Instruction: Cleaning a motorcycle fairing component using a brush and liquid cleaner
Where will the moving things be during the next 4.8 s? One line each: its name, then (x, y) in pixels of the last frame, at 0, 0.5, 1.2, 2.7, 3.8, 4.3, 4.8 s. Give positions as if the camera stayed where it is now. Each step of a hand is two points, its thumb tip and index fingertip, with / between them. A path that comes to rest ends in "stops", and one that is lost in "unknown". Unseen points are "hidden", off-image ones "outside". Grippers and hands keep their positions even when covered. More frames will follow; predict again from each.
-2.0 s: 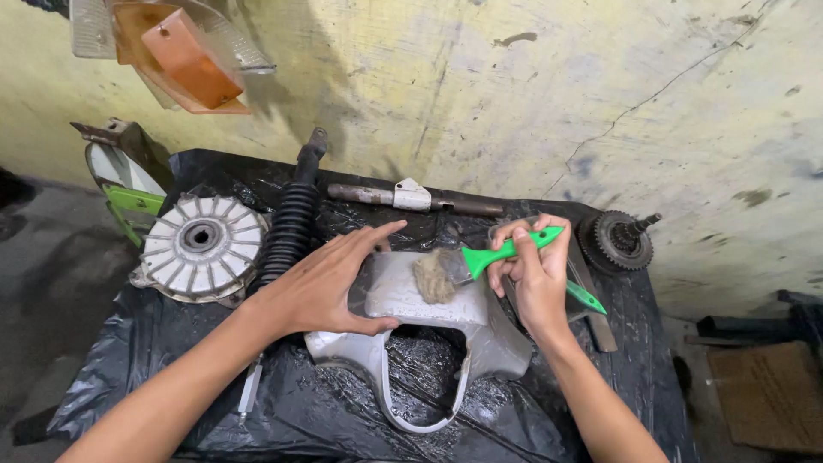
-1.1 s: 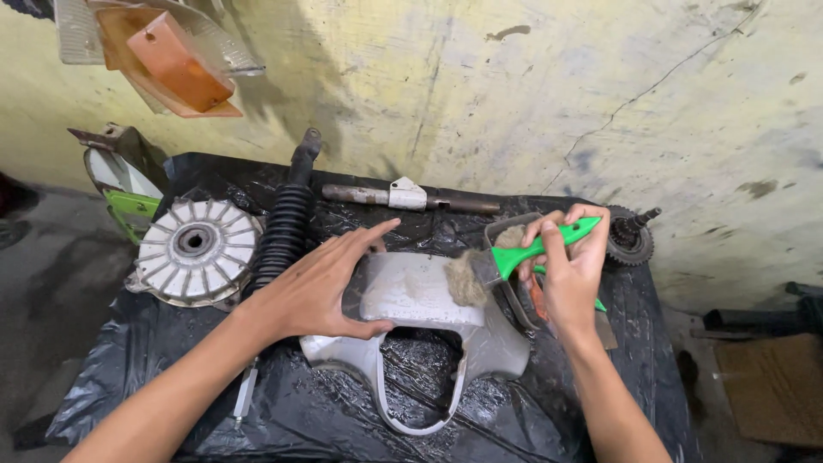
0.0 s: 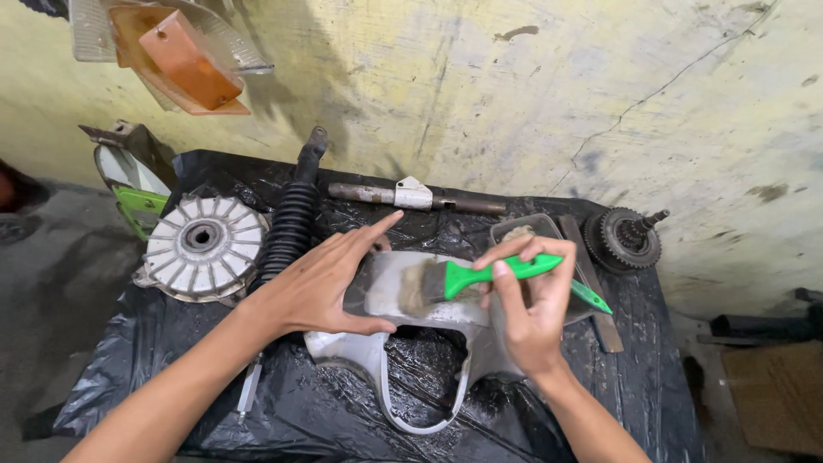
green-handled paintbrush: (468, 277) (457, 271) (486, 289) (489, 259) (550, 320) (525, 338) (560, 352)
left hand: (392, 335)/(398, 214) (360, 235)/(353, 204) (351, 230)/(353, 202) (350, 230)/(355, 207) (354, 232)/(359, 209) stops
right hand: (501, 261)/(525, 259) (492, 264)/(514, 260) (527, 267)/(548, 261) (519, 238)/(542, 229) (591, 312)/(623, 318) (561, 348)/(595, 355) (604, 356)/(637, 359)

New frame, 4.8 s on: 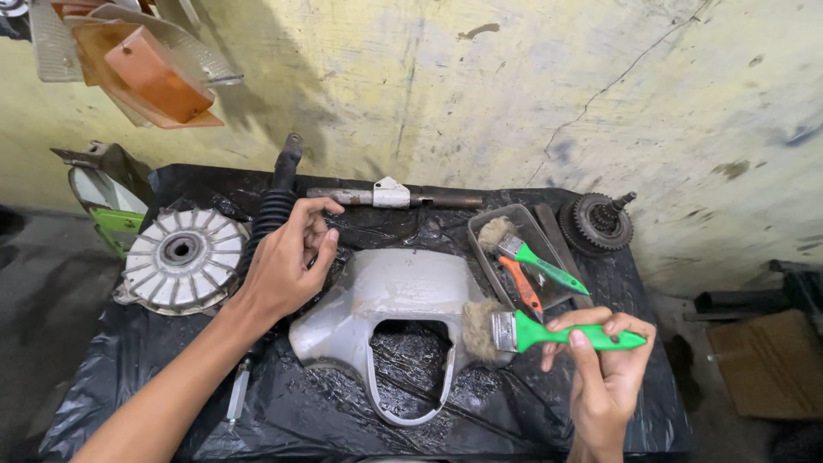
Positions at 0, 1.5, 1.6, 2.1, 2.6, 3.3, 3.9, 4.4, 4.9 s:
green-handled paintbrush: (538, 333) (530, 356) (515, 373) (547, 336) (561, 329) (533, 302) (531, 304) (571, 324) (571, 351)
right hand: (579, 334)/(609, 333) (566, 338)/(583, 326) (534, 348)/(540, 338) (591, 319)/(619, 325) (600, 313)/(628, 322) (565, 304)/(593, 307) (560, 308)/(588, 315) (608, 334)/(640, 337) (601, 353)/(626, 351)

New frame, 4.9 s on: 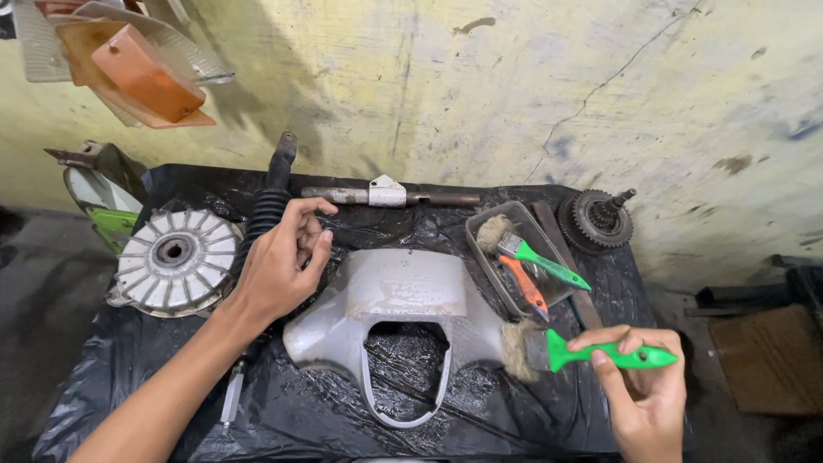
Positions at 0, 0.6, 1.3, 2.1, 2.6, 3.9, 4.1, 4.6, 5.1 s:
green-handled paintbrush: (570, 352) (485, 311) (549, 325) (528, 299) (376, 275) (464, 244) (458, 246) (466, 246) (457, 249)
right hand: (600, 354)/(626, 352) (515, 320)/(543, 317) (576, 324)/(606, 324) (563, 299)/(583, 292) (387, 272)/(408, 251) (487, 226)/(507, 215) (479, 229)/(500, 219) (488, 227)/(508, 220) (480, 231)/(499, 230)

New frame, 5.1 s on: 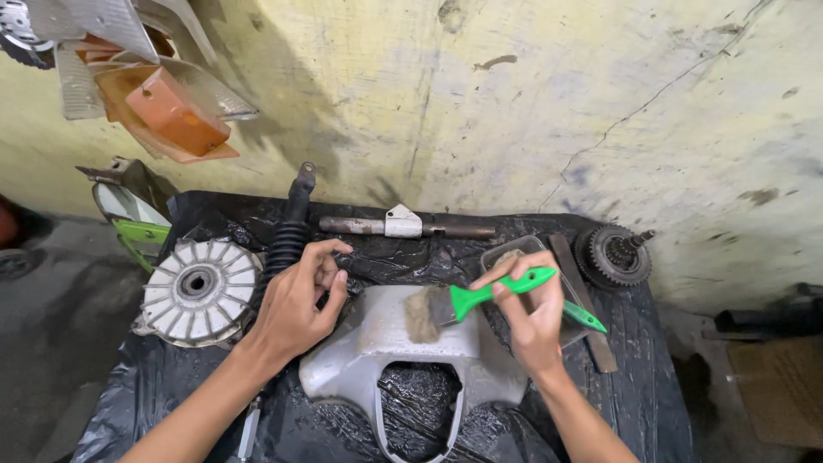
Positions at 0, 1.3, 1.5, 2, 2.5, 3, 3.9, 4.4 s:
green-handled paintbrush: (472, 298) (341, 348) (373, 326) (333, 357) (332, 381) (354, 387) (395, 350) (481, 324)
left hand: (340, 272)/(344, 252) (331, 269)/(332, 239) stops
right hand: (495, 281)/(514, 281) (344, 346)/(356, 324) (371, 317)/(384, 301) (336, 355)/(347, 337) (339, 387)/(343, 370) (360, 389)/(357, 380) (392, 342)/(395, 321) (466, 308)/(467, 288)

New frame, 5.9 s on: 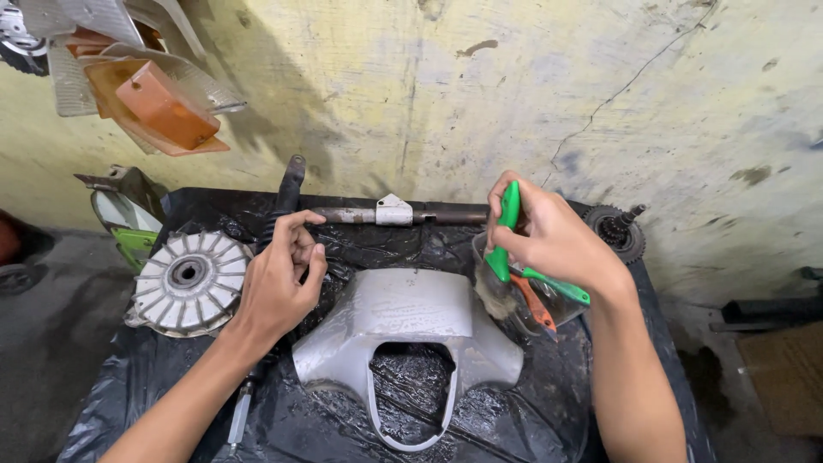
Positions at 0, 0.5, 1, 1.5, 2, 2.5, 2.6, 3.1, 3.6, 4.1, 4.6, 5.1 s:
green-handled paintbrush: (499, 253) (419, 247) (448, 239) (496, 244) (493, 244) (484, 242) (484, 243) (477, 253) (476, 266) (469, 314) (477, 330) (490, 299)
left hand: (315, 249)/(317, 222) (318, 250)/(320, 224) (350, 267)/(351, 266) (341, 258)/(346, 258) (338, 256)/(345, 255) stops
right hand: (489, 231)/(490, 211) (428, 227)/(439, 210) (457, 222)/(468, 203) (489, 223)/(493, 205) (488, 221)/(492, 200) (475, 212)/(483, 204) (470, 217)/(478, 207) (467, 221)/(474, 210) (459, 233)/(461, 222) (451, 292)/(441, 260) (454, 324)/(429, 285) (477, 285)/(459, 258)

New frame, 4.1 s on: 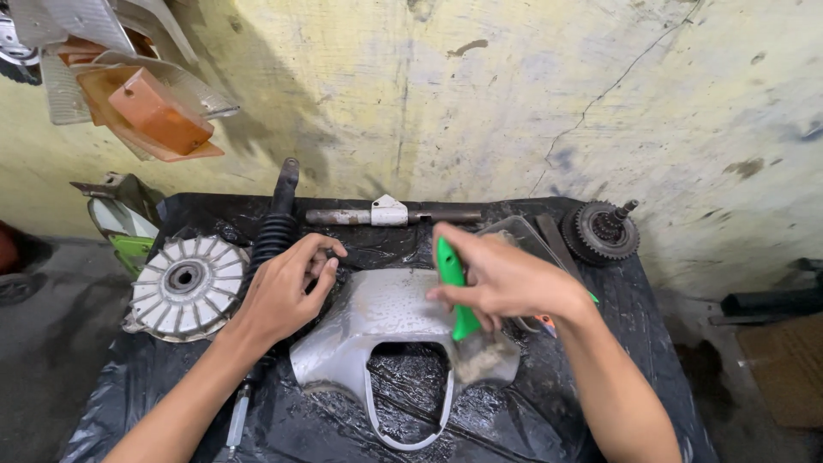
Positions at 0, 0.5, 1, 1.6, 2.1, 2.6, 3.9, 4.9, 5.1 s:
green-handled paintbrush: (463, 313) (472, 328) (484, 298) (483, 281) (488, 303) (481, 252) (475, 257) (486, 297) (487, 255)
right hand: (445, 291)/(434, 260) (448, 323)/(423, 285) (470, 284)/(452, 257) (473, 258)/(458, 240) (466, 281)/(458, 274) (471, 228)/(463, 216) (461, 222)/(467, 212) (466, 267)/(460, 259) (481, 223)/(478, 209)

